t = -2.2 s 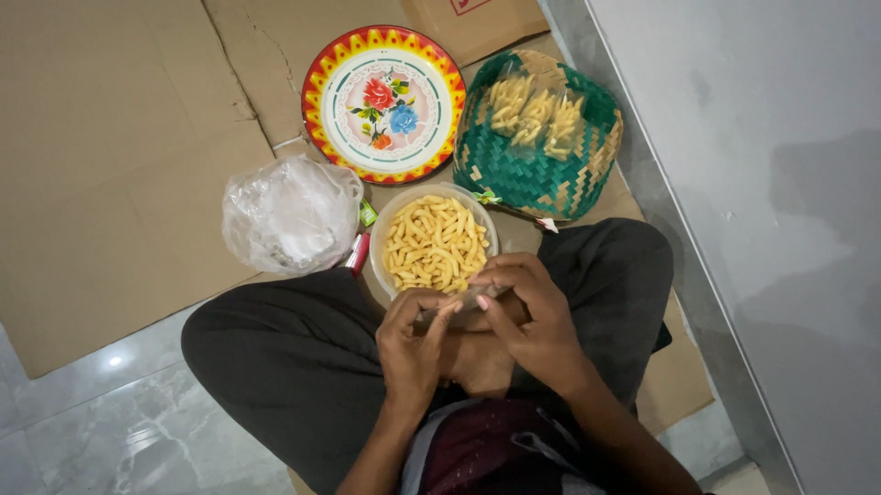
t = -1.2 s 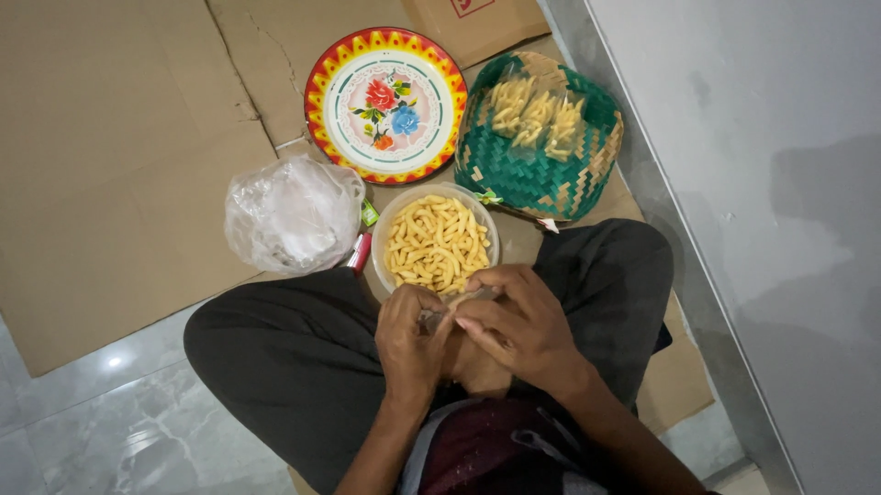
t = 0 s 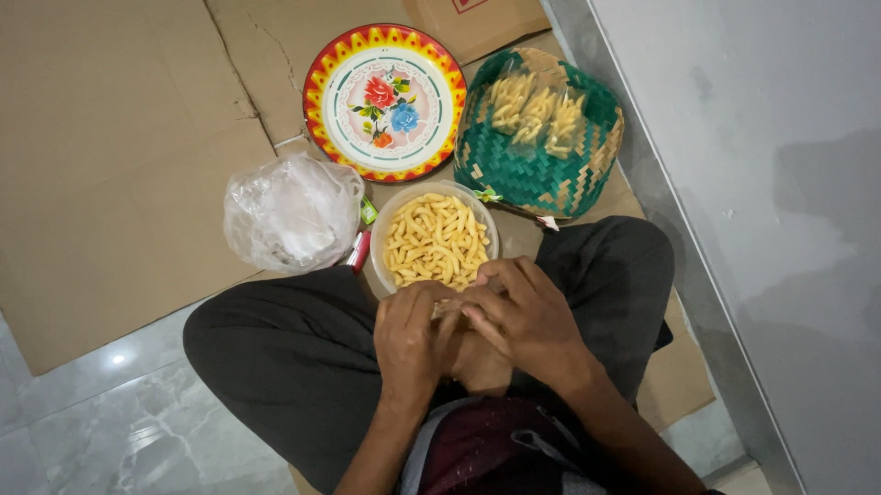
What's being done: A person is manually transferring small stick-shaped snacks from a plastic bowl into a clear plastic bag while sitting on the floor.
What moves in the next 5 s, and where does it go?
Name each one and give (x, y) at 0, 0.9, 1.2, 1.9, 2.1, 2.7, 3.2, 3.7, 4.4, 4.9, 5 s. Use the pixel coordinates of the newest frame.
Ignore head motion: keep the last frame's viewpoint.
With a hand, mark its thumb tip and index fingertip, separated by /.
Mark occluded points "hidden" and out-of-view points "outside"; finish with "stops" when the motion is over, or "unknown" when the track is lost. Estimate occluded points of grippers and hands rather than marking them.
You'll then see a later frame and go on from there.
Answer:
small clear plastic bag: (449, 307) (454, 309) (466, 325) (459, 312) (463, 305) (462, 299) (412, 229) (370, 202) (375, 204) (391, 211) (396, 210)
left hand: (462, 302)/(451, 299) (450, 320)/(456, 283) (457, 335)/(476, 282) (446, 315)/(459, 270) (444, 325)/(456, 277) (445, 314)/(451, 274) (403, 250)/(405, 207) (386, 213)/(366, 183) (391, 213)/(371, 183) (395, 217)/(375, 184) (396, 219)/(377, 183)
right hand: (463, 304)/(463, 295) (468, 343)/(438, 319) (463, 348)/(439, 328) (468, 345)/(441, 301) (472, 342)/(440, 297) (468, 333)/(435, 291) (506, 275)/(485, 233) (431, 265)/(425, 260) (415, 248)/(420, 232) (443, 236)/(429, 220) (457, 230)/(441, 208)

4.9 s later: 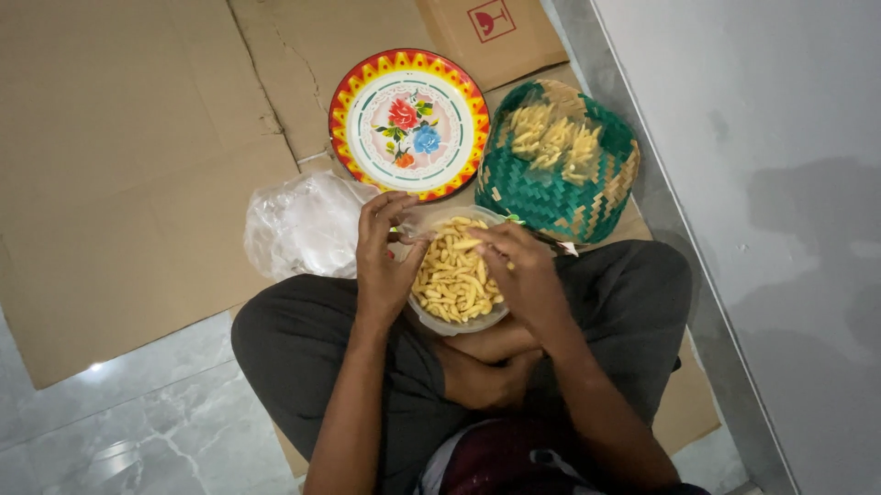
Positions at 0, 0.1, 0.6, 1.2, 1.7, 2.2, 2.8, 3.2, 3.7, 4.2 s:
small clear plastic bag: (429, 224) (434, 224) (447, 229) (449, 230) (440, 230) (435, 215) (457, 225) stops
yellow snack stick: (468, 243) (479, 236) (463, 241) (429, 235) (422, 235) (425, 230) (444, 232) (441, 233) stops
yellow snack stick: hidden hidden hidden hidden hidden (472, 269) (503, 244) (520, 230) (504, 233) (468, 228)
left hand: (432, 230)/(416, 197) (432, 232)/(418, 196) (438, 238)/(432, 200) (440, 239)/(435, 200) (443, 242)/(428, 201) (408, 224)/(405, 192) (426, 229)/(413, 206) (428, 233)/(421, 223) (431, 235)/(424, 221) (432, 240)/(430, 222)
right hand: (479, 250)/(466, 234) (497, 245)/(482, 223) (477, 253)/(469, 237) (499, 245)/(484, 234) (470, 281)/(462, 264) (476, 283)/(472, 268) (509, 254)/(502, 234) (533, 234)/(520, 214) (522, 240)/(513, 224) (488, 227)/(491, 224)

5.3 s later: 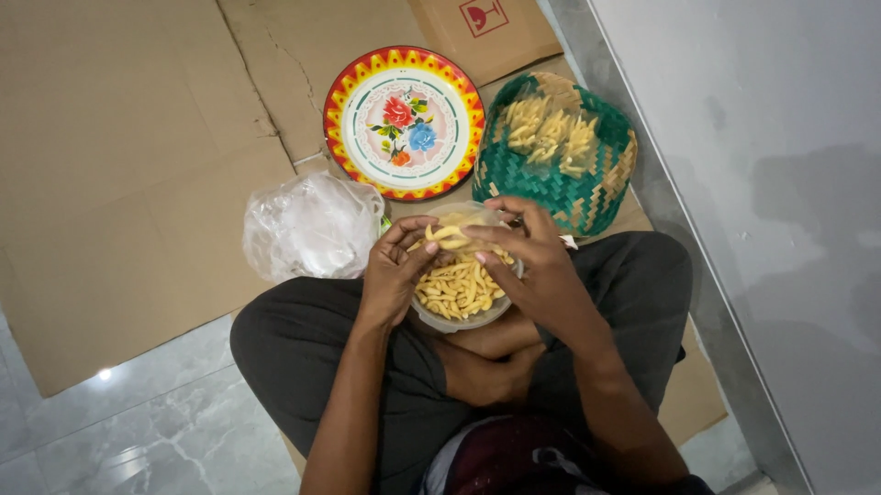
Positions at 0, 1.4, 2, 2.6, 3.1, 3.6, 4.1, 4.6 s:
small clear plastic bag: (461, 230) (463, 239) (443, 234) (444, 231) (452, 230) stops
yellow snack stick: hidden hidden hidden (500, 219) (457, 223) (450, 230) hidden hidden
left hand: (435, 243)/(432, 220) (432, 241)/(427, 230) (407, 235)/(407, 216) (407, 234)/(406, 214) (423, 239)/(422, 217) (433, 245)/(430, 222) (428, 242)/(425, 218) (425, 242)/(424, 217)
right hand: (480, 254)/(459, 230) (478, 257)/(461, 241) (476, 259)/(482, 268) (520, 226)/(521, 216) (477, 225)/(477, 225) (473, 235)/(469, 226) (473, 243)/(454, 217) (479, 251)/(454, 236)

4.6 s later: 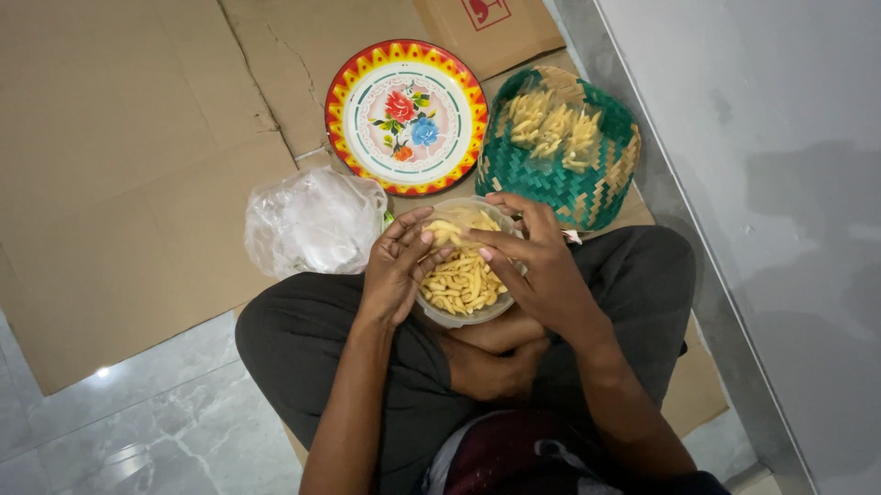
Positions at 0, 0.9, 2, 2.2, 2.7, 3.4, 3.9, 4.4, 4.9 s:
small clear plastic bag: (461, 227) (409, 209) (421, 216) (424, 217) (438, 223) stops
yellow snack stick: hidden hidden hidden hidden (479, 241) (479, 211) (440, 216) (430, 212) hidden
left hand: (429, 238)/(427, 213) (386, 218)/(385, 199) (394, 223)/(393, 203) (396, 225)/(394, 204) (408, 227)/(407, 205) (406, 230)/(406, 208) (417, 234)/(419, 212) (418, 231)/(416, 212) (426, 235)/(428, 213)
right hand: (485, 247)/(460, 232) (487, 249)/(480, 244) (473, 262)/(470, 253) (476, 264)/(470, 249) (497, 244)/(495, 231) (498, 212)/(500, 200) (458, 216)/(464, 212) (457, 235)/(443, 207) (463, 230)/(440, 212)

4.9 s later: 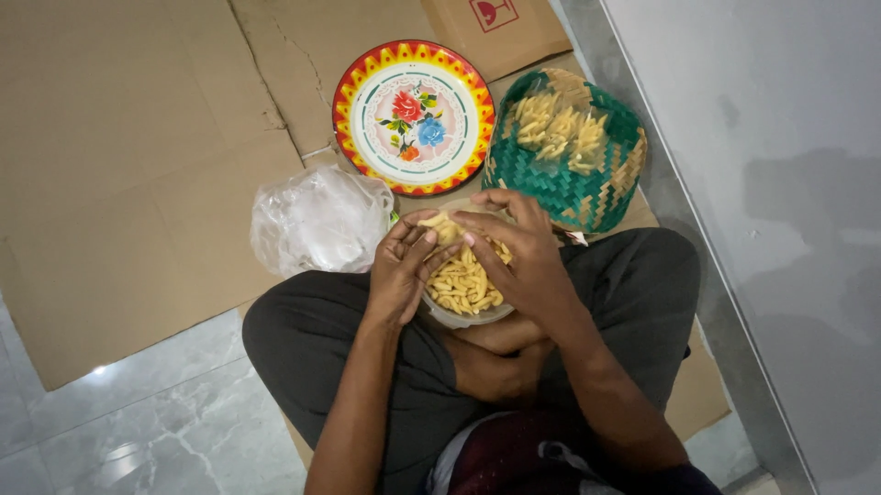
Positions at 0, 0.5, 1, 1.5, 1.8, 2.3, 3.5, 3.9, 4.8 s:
small clear plastic bag: (449, 224) (473, 205) (554, 148) (526, 137) (525, 138) (528, 137) stops
left hand: (432, 237)/(433, 214) (414, 225)/(415, 194) (360, 220)/(357, 204) (356, 220)/(351, 204) (357, 221)/(352, 206) (359, 223)/(354, 209) (377, 242)/(376, 222) (294, 200)/(285, 184) (270, 211)/(270, 213)
right hand: (470, 232)/(447, 213) (504, 207)/(492, 205) (561, 145)/(558, 142) (528, 142)/(528, 144) (531, 145)/(530, 145) (536, 135)/(541, 136) (565, 175)/(567, 136) (640, 211)/(652, 180) (637, 220)/(645, 190)

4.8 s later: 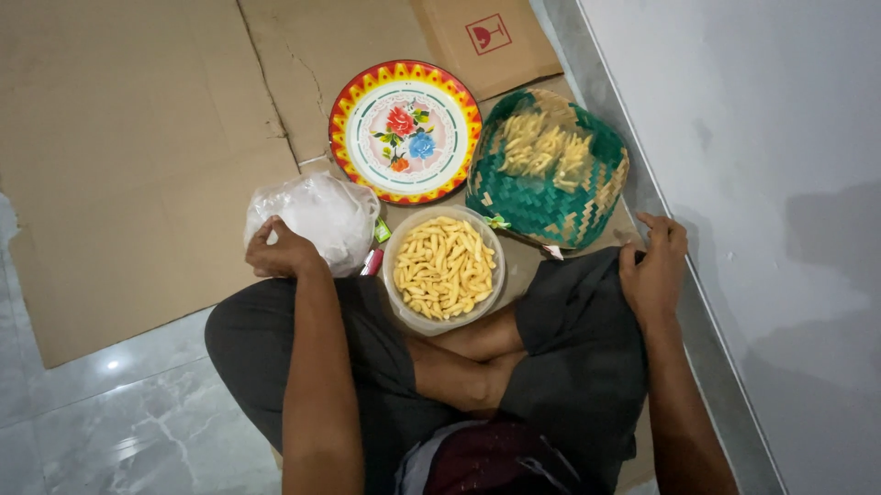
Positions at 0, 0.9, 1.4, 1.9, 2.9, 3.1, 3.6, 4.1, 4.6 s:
small clear plastic bag: hidden (337, 210) (432, 258) (424, 260) (429, 263) stops
left hand: (272, 217)/(271, 220) (337, 208)/(305, 186) (422, 257)/(401, 223) (429, 265)/(409, 228) (437, 262)/(417, 231) (439, 263)/(425, 234) (441, 262)/(423, 234) (439, 262)/(422, 234) (435, 260)/(415, 232)
right hand: (630, 245)/(638, 215) (632, 240)/(621, 231) (458, 257)/(454, 235) (430, 261)/(438, 243) (441, 259)/(439, 249) (441, 258)/(439, 249) (447, 258)/(444, 252) (447, 260)/(446, 253) (446, 255)/(433, 246)

